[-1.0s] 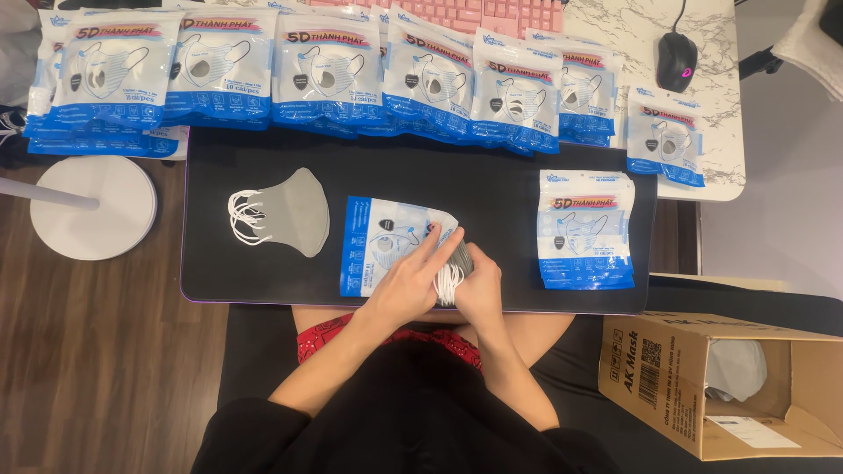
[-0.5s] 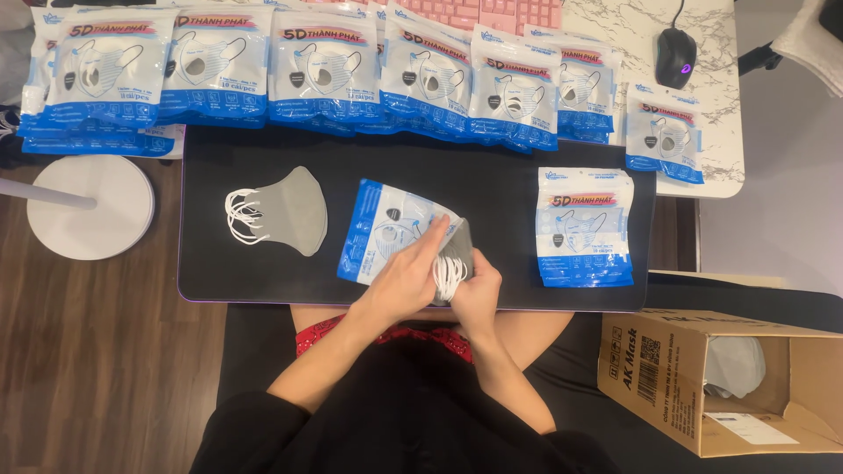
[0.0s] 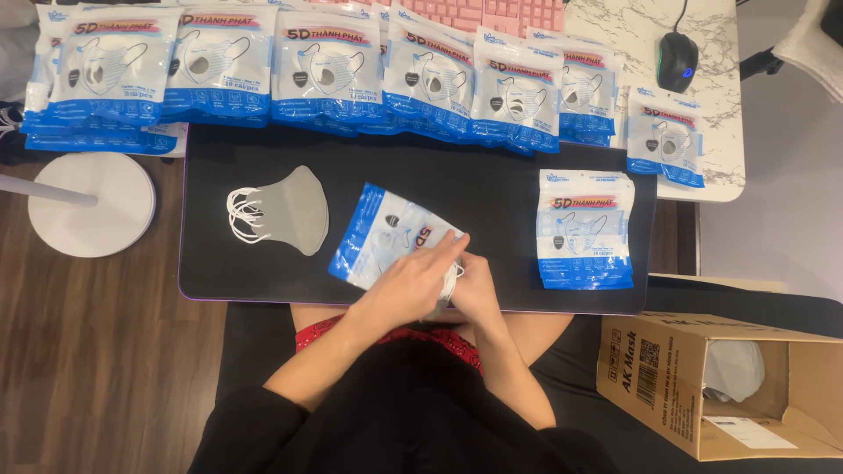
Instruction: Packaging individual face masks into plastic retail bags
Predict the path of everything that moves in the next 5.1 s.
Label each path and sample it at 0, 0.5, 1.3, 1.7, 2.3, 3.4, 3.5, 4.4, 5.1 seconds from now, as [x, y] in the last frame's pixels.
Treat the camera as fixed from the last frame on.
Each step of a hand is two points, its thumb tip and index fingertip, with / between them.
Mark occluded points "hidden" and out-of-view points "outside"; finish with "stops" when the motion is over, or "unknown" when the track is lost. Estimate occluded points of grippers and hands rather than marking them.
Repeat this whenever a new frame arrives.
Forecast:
blue and white plastic mask bag: [393, 245] [403, 267] [433, 225] [440, 227] [435, 236] [432, 264] [436, 259] [432, 260] [425, 264]
stack of grey face masks: [447, 273] [444, 297] hidden hidden hidden hidden hidden hidden hidden
left hand: [434, 269]/[466, 236] [434, 288]/[474, 256] [430, 289]/[460, 239] [430, 294]/[474, 251] [431, 298]/[466, 250] [393, 244]/[397, 235] [396, 249]/[395, 232] [385, 247]/[389, 249] [388, 249]/[393, 251]
right hand: [427, 271]/[436, 270] [428, 267]/[435, 266] [468, 277]/[472, 279] [473, 278]/[478, 283] [445, 254]/[449, 263] [485, 261]/[480, 259] [490, 257]/[487, 255] [483, 253]/[484, 259] [461, 259]/[465, 261]

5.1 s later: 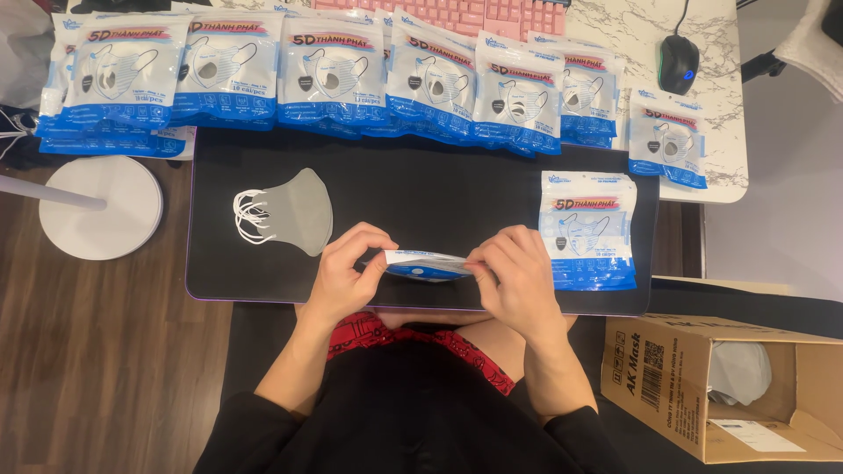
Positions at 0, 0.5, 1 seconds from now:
right hand: [463, 260]/[468, 261] [451, 263]/[455, 265] [439, 263]/[446, 265]

